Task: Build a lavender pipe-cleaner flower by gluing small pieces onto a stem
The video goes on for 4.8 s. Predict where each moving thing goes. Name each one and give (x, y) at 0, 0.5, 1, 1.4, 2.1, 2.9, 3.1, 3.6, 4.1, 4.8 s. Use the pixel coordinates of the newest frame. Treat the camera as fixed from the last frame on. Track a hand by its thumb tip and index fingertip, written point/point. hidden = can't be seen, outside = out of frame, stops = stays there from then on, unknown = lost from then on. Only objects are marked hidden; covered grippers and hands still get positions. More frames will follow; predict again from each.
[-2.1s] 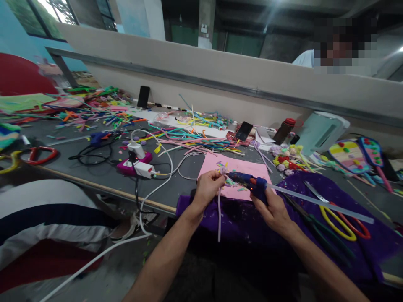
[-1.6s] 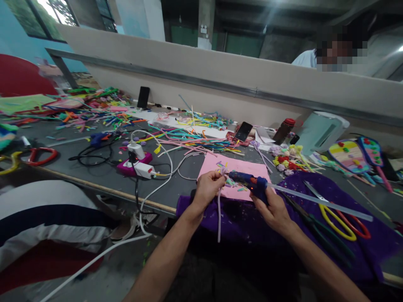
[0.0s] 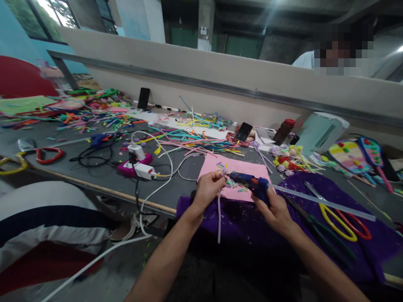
blue hot glue gun: (251, 181) (268, 169) (263, 169) (259, 171) (256, 170) stops
lavender pipe-cleaner flower with stem: (219, 200) (220, 199) (221, 201) (220, 204) (217, 206) (216, 208) stops
left hand: (227, 179)/(225, 183) (229, 178)/(225, 182) (230, 176)/(226, 183) (230, 178)/(228, 186) (232, 182)/(229, 190) (236, 188)/(233, 197) (236, 190)/(232, 199) (235, 192)/(232, 200) (235, 193)/(232, 201) (236, 189)/(234, 197)
right hand: (256, 199)/(254, 195) (269, 183)/(267, 180) (267, 172)/(273, 165) (262, 174)/(264, 169) (241, 183)/(238, 183) (251, 180)/(249, 179) (249, 183)/(246, 183) (244, 185)/(241, 185) stops

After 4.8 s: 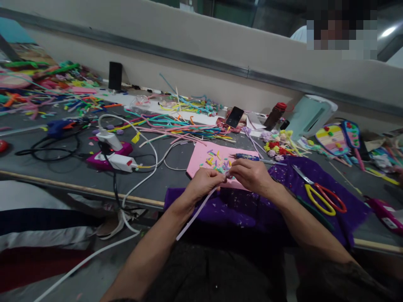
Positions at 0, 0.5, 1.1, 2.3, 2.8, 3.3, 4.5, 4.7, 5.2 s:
lavender pipe-cleaner flower with stem: (205, 201) (202, 194) (205, 188) (234, 178) (230, 181) (230, 181) (222, 182) (222, 182) (226, 184)
left hand: (227, 177)/(225, 186) (220, 169)/(222, 175) (214, 162)/(217, 164) (216, 163)/(216, 161) (215, 164)/(213, 168) (217, 166)/(214, 163) (216, 167)/(214, 169) (216, 166)/(214, 168) (219, 168)/(219, 164)
right hand: (233, 174)/(229, 176) (248, 163)/(242, 156) (232, 172)/(227, 171) (230, 162)/(230, 167) (226, 168)/(226, 173) (226, 170)/(225, 173) (219, 176)/(218, 177) stops

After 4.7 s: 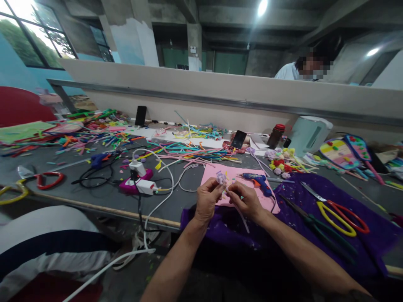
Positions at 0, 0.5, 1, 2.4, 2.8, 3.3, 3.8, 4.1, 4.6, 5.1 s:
lavender pipe-cleaner flower with stem: (233, 200) (236, 201) (220, 203) (227, 205) stops
left hand: (226, 185)/(224, 187) (229, 187)/(229, 184) (218, 180)/(222, 181) (228, 184)/(230, 186) (229, 185)/(232, 187) (229, 185)/(232, 187) (229, 183)/(230, 189) (230, 186)/(231, 193) (228, 183)/(228, 191) (229, 183)/(228, 191)
right hand: (230, 194)/(228, 195) (230, 193)/(229, 193) (254, 173)/(253, 175) (242, 185)/(241, 183) (243, 178)/(241, 181) (242, 178)/(242, 182) (236, 187)/(232, 185) (236, 188)/(234, 188) (245, 180)/(244, 179) (248, 182)/(242, 175)

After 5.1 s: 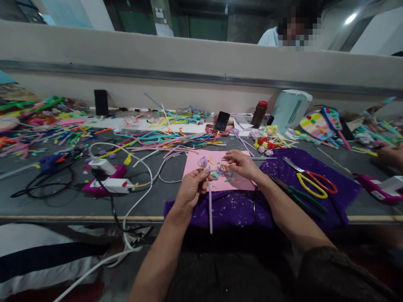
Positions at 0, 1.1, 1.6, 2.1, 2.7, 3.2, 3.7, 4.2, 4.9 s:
blue hot glue gun: (243, 159) (243, 159) (243, 159) (243, 159) (243, 159) (243, 159) (245, 156) (251, 137) (242, 149)
left hand: (209, 170)/(210, 178) (213, 174)/(213, 179) (212, 173)/(214, 180) (212, 173)/(217, 177) (213, 174)/(217, 180) (209, 171)/(212, 176) (209, 172)/(211, 177) (207, 172)/(210, 177) (199, 170)/(199, 178)
right hand: (231, 165)/(224, 159) (220, 175)/(219, 176) (220, 171)/(221, 173) (221, 173)/(222, 175) (220, 174)/(221, 177) (248, 157)/(250, 160) (248, 162)/(252, 166) (253, 151)/(251, 154) (238, 172)/(235, 163)

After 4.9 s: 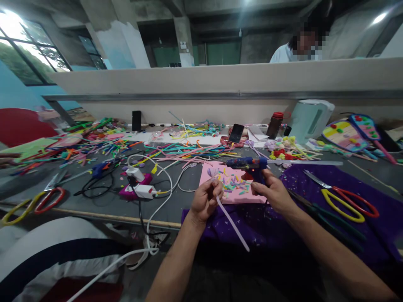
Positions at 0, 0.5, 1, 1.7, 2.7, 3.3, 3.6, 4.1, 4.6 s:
blue hot glue gun: (252, 164) (251, 169) (258, 167) (251, 170) (258, 169) (260, 170) (259, 170) (261, 170) (251, 180)
lavender pipe-cleaner flower with stem: (224, 209) (227, 206) (224, 204) (222, 202) (224, 201) (221, 202) (220, 202) stops
left hand: (215, 180)/(215, 187) (219, 180)/(221, 184) (224, 183)/(224, 191) (222, 181)/(222, 188) (220, 178)/(218, 182) (218, 178)/(218, 180) (216, 179)/(214, 182) (216, 178)/(220, 178) (216, 179)/(219, 179)
right hand: (253, 183)/(250, 175) (255, 186)/(252, 186) (259, 182)/(255, 172) (255, 186)/(249, 183) (258, 186)/(253, 185) (258, 185)/(253, 183) (258, 185)/(252, 184) (259, 186)/(252, 185) (251, 195)/(246, 188)

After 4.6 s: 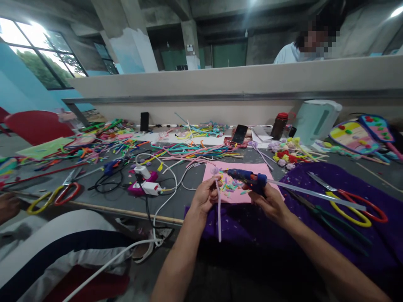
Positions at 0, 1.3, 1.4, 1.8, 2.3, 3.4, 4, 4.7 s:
blue hot glue gun: (251, 179) (244, 183) (244, 183) (242, 184) (243, 184) (259, 165) (242, 173) (242, 173)
lavender pipe-cleaner flower with stem: (219, 202) (224, 201) (225, 201) (224, 201) (224, 201) (224, 202) (224, 208) (225, 210)
left hand: (218, 178)/(221, 179) (220, 178)/(225, 181) (219, 178)/(225, 182) (220, 178)/(225, 182) (220, 178)/(225, 182) (220, 177)/(225, 180) (222, 179)/(227, 183) (224, 180)/(228, 186)
right hand: (251, 194)/(247, 188) (246, 196)/(244, 192) (247, 196)/(244, 192) (246, 198)/(244, 189) (246, 198)/(244, 191) (259, 169)/(261, 167) (232, 188)/(231, 182) (228, 192)/(224, 185)

